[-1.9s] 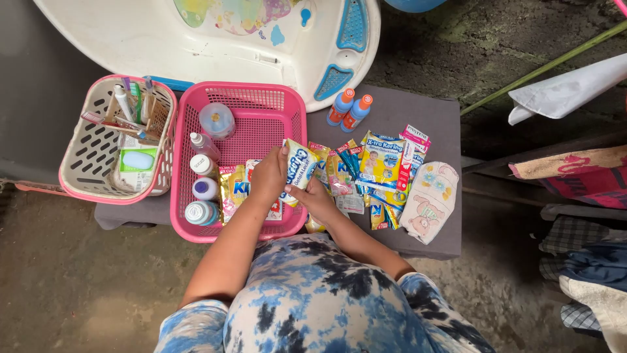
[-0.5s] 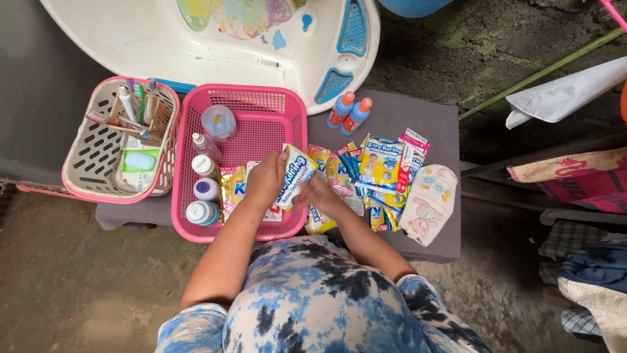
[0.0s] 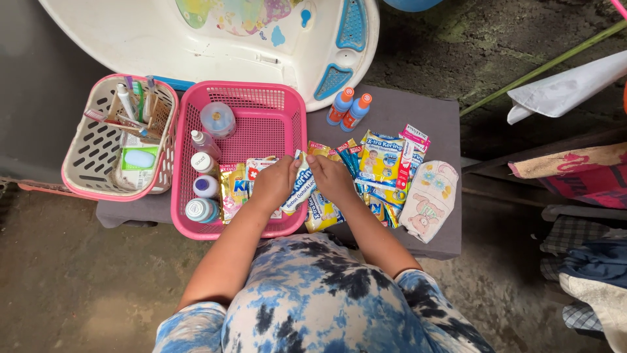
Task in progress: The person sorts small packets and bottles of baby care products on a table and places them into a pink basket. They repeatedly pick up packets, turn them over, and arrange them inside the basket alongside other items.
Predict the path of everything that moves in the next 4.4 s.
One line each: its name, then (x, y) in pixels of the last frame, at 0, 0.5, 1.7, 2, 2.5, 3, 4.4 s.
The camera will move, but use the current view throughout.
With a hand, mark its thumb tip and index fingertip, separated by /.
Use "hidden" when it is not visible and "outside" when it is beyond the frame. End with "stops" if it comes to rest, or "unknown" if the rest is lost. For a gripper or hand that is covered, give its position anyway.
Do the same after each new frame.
folded yellow and white diaper packet: (299, 183) (301, 184) (301, 188) (302, 190) (300, 188) (298, 185) (296, 198)
left hand: (297, 160)/(293, 170) (298, 161)/(294, 170) (302, 166)/(297, 170) (301, 166)/(295, 173) (297, 162)/(293, 169) (292, 165)/(284, 172) (289, 172)/(288, 166)
right hand: (306, 157)/(312, 177) (307, 156)/(313, 176) (305, 149)/(305, 168) (303, 150)/(306, 168) (303, 148)/(305, 164) (308, 150)/(308, 167) (290, 167)/(306, 187)

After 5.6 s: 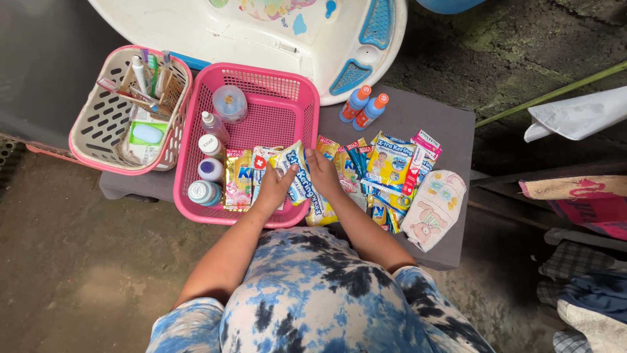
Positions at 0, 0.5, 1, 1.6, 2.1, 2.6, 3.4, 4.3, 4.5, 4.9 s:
folded yellow and white diaper packet: (296, 173) (292, 167) (289, 164) (291, 153) (303, 151) (300, 145) (279, 131) (272, 139) (270, 141) (267, 148)
light blue Zen soap box: (265, 159) (265, 159) (265, 159) (265, 159) (271, 162) (271, 164) (271, 175) (274, 181) (272, 189) (272, 193)
left hand: (299, 165)/(277, 164) (294, 157)/(283, 166) (277, 149)/(277, 156) (279, 137)/(281, 147) (266, 165)/(266, 144) (263, 169)/(269, 151) (260, 181)/(272, 162) (268, 194)/(271, 169) (271, 207)/(266, 178) (274, 208)/(265, 184)
right hand: (308, 149)/(304, 151) (304, 146)/(300, 159) (300, 144)/(296, 158) (303, 135)/(299, 142) (317, 134)/(313, 141) (311, 127)/(313, 133) (289, 117)/(286, 110) (276, 128)/(272, 120) (277, 130)/(272, 119) (276, 139)/(265, 126)

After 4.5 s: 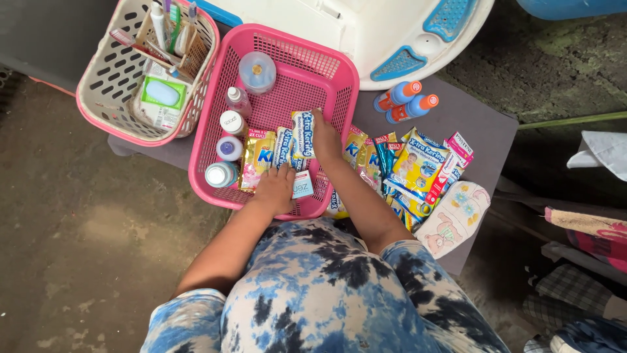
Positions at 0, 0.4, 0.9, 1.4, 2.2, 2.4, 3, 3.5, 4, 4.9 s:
folded yellow and white diaper packet: (306, 134) (301, 141) (291, 146) (289, 148) (292, 145) (291, 149) (299, 146) stops
light blue Zen soap box: (298, 184) (297, 187) (297, 187) (298, 187) (283, 167) (277, 152) (290, 148) stops
left hand: (295, 203)/(293, 170) (297, 204)/(290, 174) (298, 203)/(290, 173) (295, 203)/(288, 174) (284, 179)/(273, 165) (285, 164)/(267, 142) (299, 158)/(277, 132) (293, 157)/(276, 132) (296, 158)/(278, 132) (290, 163)/(273, 135)
right hand: (315, 125)/(311, 110) (313, 133)/(302, 116) (303, 147)/(294, 125) (292, 157)/(291, 129) (298, 162)/(295, 132) (296, 163)/(302, 130) (296, 160)/(315, 137) (292, 156)/(296, 148) (293, 159)/(294, 155) (290, 157)/(298, 147)

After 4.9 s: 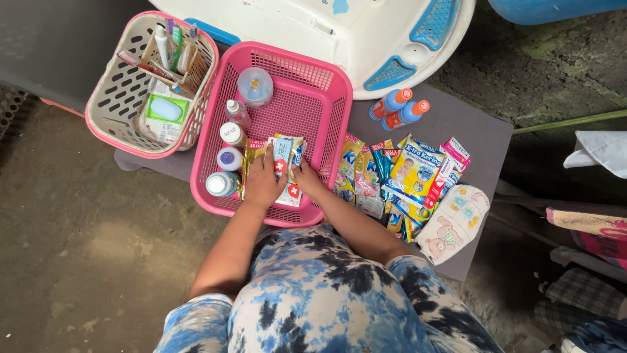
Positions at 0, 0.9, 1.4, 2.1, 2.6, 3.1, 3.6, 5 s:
folded yellow and white diaper packet: (296, 154) (292, 158) (290, 166) stops
left hand: (286, 171)/(269, 145) (281, 170)/(267, 148) (275, 174)/(289, 152) (274, 171)/(293, 154) (284, 181)/(286, 175) (284, 183)/(288, 170) (284, 183)/(288, 170) (300, 180)/(303, 167)
right hand: (285, 165)/(293, 155) (282, 164)/(292, 157) (289, 167)/(291, 162) (294, 171)/(308, 137) (294, 170)/(299, 141) (292, 169)/(301, 139) (296, 171)/(304, 142) (308, 173)/(322, 142)

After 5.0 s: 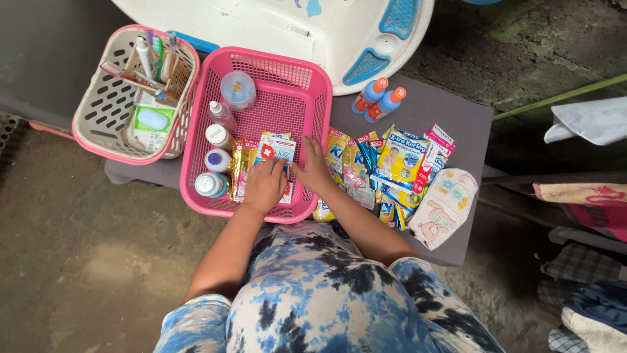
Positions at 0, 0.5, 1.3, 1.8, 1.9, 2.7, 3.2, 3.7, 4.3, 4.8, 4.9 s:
left hand: (284, 172)/(286, 159) (308, 166)/(309, 153) (350, 172)/(355, 159) (368, 175)/(374, 163) (372, 176)/(378, 164) (388, 174)/(392, 164) (390, 173)/(394, 162) (386, 171)/(388, 160) (386, 171)/(387, 160) (396, 164)/(385, 158) (396, 163)/(384, 159)
right hand: (292, 164)/(302, 133) (329, 156)/(341, 133) (386, 170)/(394, 158) (402, 180)/(414, 164) (403, 182)/(415, 164) (407, 184)/(410, 167) (409, 186)/(408, 167) (403, 185)/(408, 168) (405, 186)/(404, 175) (409, 180)/(409, 174) (410, 180)/(410, 175)

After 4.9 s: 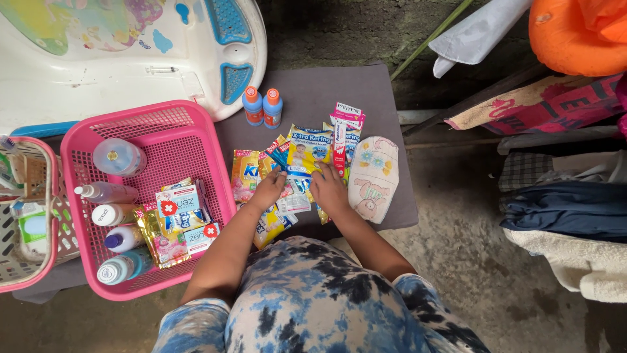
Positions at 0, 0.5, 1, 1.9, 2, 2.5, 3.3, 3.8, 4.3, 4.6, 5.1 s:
yellow MamyPoko diaper packet: (308, 155) (305, 157) (301, 164) (301, 175) (300, 174) (295, 169) (259, 186) (240, 194) (230, 204) (226, 207) (226, 210)
left hand: (286, 172)/(281, 170) (290, 170)/(283, 168) (283, 181)/(279, 172) (274, 197)/(269, 185) (273, 200)/(269, 185) (268, 213)/(267, 200) (234, 177)/(237, 183) (212, 183)/(220, 191) (195, 196)/(206, 206) (193, 200)/(205, 206) (187, 200)/(196, 204)
right hand: (313, 178)/(313, 173) (307, 187)/(308, 183) (313, 176)/(321, 169) (321, 154)/(314, 157) (321, 152)/(313, 153) (319, 149)/(312, 145) (275, 166)/(268, 163) (238, 185)/(237, 183) (228, 189)/(227, 194) (222, 193)/(220, 198) (223, 189)/(220, 196)

